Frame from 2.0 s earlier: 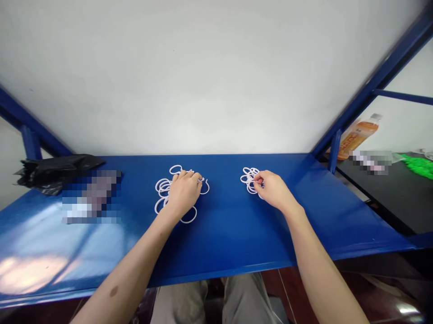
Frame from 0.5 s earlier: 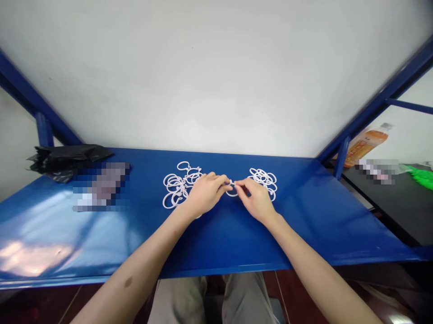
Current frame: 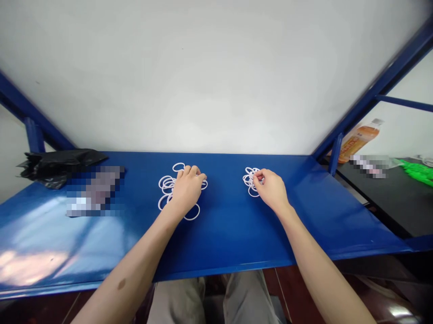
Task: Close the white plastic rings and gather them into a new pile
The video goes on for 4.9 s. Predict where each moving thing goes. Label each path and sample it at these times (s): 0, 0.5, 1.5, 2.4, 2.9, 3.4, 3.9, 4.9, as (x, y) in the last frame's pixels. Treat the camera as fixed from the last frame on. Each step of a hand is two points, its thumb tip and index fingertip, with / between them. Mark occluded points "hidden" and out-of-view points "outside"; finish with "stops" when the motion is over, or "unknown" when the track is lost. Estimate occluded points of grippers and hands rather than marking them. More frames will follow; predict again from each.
white plastic ring: (202, 184) (202, 184) (225, 195) (224, 191) (224, 189) (222, 189) (222, 188) (249, 176)
left hand: (200, 180)/(204, 180) (202, 172)/(200, 173) (207, 181)/(212, 182) (221, 186)/(224, 178) (223, 182)/(224, 183) (221, 182)/(226, 179) (220, 183)/(223, 185) (199, 186)/(206, 183)
right hand: (255, 177)/(254, 179) (253, 179)/(252, 179) (223, 190)/(225, 187) (224, 191)/(223, 185) (226, 190)/(224, 189) (224, 190)/(225, 187) (223, 196)/(222, 190) (245, 179)/(244, 166)

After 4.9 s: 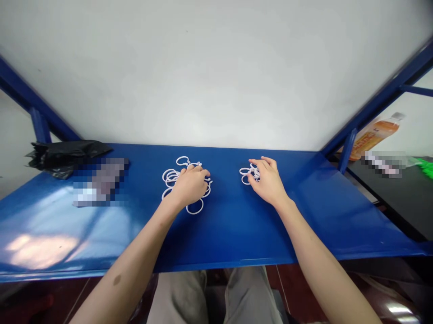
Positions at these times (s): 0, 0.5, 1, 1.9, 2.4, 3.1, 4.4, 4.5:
white plastic ring: (206, 185) (210, 185) (223, 180) (233, 173) (227, 184) (225, 186) (260, 170) (260, 169)
white plastic ring: (193, 167) (193, 167) (193, 167) (193, 167) (193, 167) (193, 167) (203, 166) (205, 166)
white plastic ring: hidden hidden (218, 192) (203, 182) stops
left hand: (202, 180)/(209, 177) (211, 176)/(213, 179) (224, 175)/(223, 176) (205, 177)/(214, 167) (223, 178)/(229, 184) (220, 180)/(230, 172) (201, 169)/(203, 166) (204, 170)/(206, 166)
right hand: (249, 174)/(249, 161) (221, 195)/(217, 185) (229, 181)/(229, 178) (239, 174)/(239, 171) (233, 183)/(231, 186) (232, 183)/(227, 180) (255, 167)/(252, 167) (256, 166)/(253, 166)

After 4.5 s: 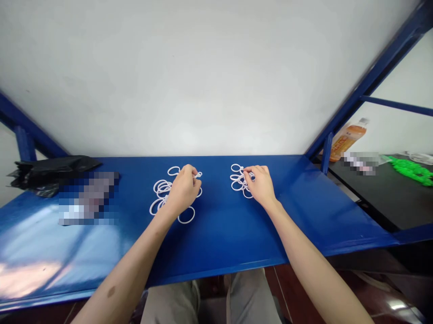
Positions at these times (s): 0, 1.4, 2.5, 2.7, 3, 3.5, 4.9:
white plastic ring: (196, 176) (210, 182) (211, 191) (215, 190) (249, 174) (248, 174) hidden
white plastic ring: (174, 170) (174, 170) (174, 170) (174, 170) (174, 171) (185, 178) (199, 183)
left hand: (195, 180)/(197, 176) (212, 180)/(215, 179) (210, 184)/(220, 176) (208, 182)/(211, 171) (179, 179)/(181, 173) (185, 179)/(186, 180) (203, 182)/(209, 175)
right hand: (245, 172)/(243, 172) (229, 175)/(227, 175) (217, 188)/(215, 185) (220, 187)/(219, 188) (246, 169)/(246, 173) (246, 170)/(245, 172) (239, 175)/(237, 173)

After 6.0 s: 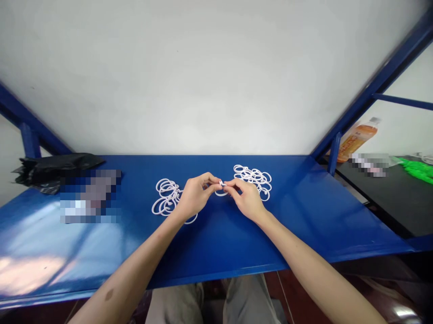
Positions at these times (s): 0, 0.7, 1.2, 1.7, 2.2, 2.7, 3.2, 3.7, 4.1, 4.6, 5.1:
white plastic ring: (221, 189) (224, 183) (225, 182) (252, 169) hidden hidden hidden hidden hidden hidden hidden
white plastic ring: (189, 215) (189, 215) (189, 215) (189, 215) (189, 215) (199, 217) (216, 184) (221, 189) (221, 187) (252, 165) (256, 160)
left hand: (221, 184)/(219, 185) (220, 182)/(222, 183) (222, 188)/(224, 183) (196, 188)/(202, 184) (187, 197)/(202, 188) (195, 179)/(205, 179) (217, 180)/(220, 175) (219, 188)/(219, 192) (219, 186)/(218, 192) (198, 173)/(198, 172) (189, 181)/(192, 178)
right hand: (224, 187)/(223, 187) (226, 182)/(227, 182) (232, 182)/(230, 181) (254, 166)/(254, 167) (258, 163)/(257, 166) (198, 231)/(203, 224) (217, 193)/(219, 190) (226, 187)/(223, 191) (224, 187)/(219, 183) (254, 168)/(250, 168) (273, 163)/(268, 161)

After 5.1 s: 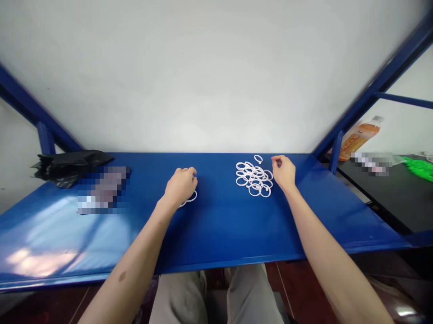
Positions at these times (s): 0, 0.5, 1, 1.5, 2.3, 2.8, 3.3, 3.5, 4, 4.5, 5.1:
white plastic ring: hidden (199, 179) (203, 178) (222, 179) (229, 181) (229, 181) (225, 188) (226, 185) (272, 165) (272, 171) (272, 172)
left hand: (193, 177)/(196, 174) (195, 180)/(202, 176) (201, 179)/(205, 179) (219, 176)/(220, 176) (218, 180)/(221, 181) (215, 178)/(218, 174) (222, 182)/(222, 191) (224, 181)/(225, 187) (212, 186)/(222, 188) (214, 184)/(219, 188) (212, 187)/(221, 188)
right hand: (275, 161)/(271, 159) (264, 162)/(262, 162) (265, 163)/(258, 164) (225, 180)/(223, 178) (233, 177)/(229, 178) (234, 177)/(231, 176) (229, 187)/(226, 190) (229, 184)/(227, 186) (273, 170)/(268, 168) (272, 171)/(269, 174) (274, 170)/(271, 172)

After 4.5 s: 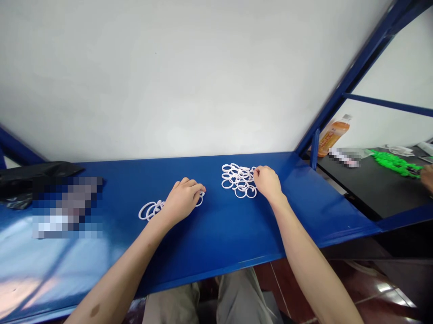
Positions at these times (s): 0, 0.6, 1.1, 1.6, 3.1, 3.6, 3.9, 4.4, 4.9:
white plastic ring: (198, 198) (198, 198) (206, 196) (211, 192) (261, 178) (260, 176) (262, 182) stops
white plastic ring: (199, 198) (199, 198) (199, 198) (199, 198) (199, 198) (204, 198) (213, 198) (214, 190) (214, 196)
left hand: (199, 189)/(204, 192) (197, 192)/(206, 192) (203, 189)/(209, 186) (206, 190)/(208, 188) (198, 190)/(204, 190) (206, 193)/(209, 190) (212, 192)/(212, 190) (213, 186)/(211, 184) (209, 192)/(211, 196)
right hand: (257, 170)/(255, 174) (258, 170)/(256, 172) (205, 199)/(207, 194) (213, 188)/(211, 189) (264, 179)/(261, 180) (263, 174)/(257, 175) (232, 182)/(229, 181) (219, 189)/(219, 187) (217, 194)/(218, 199)

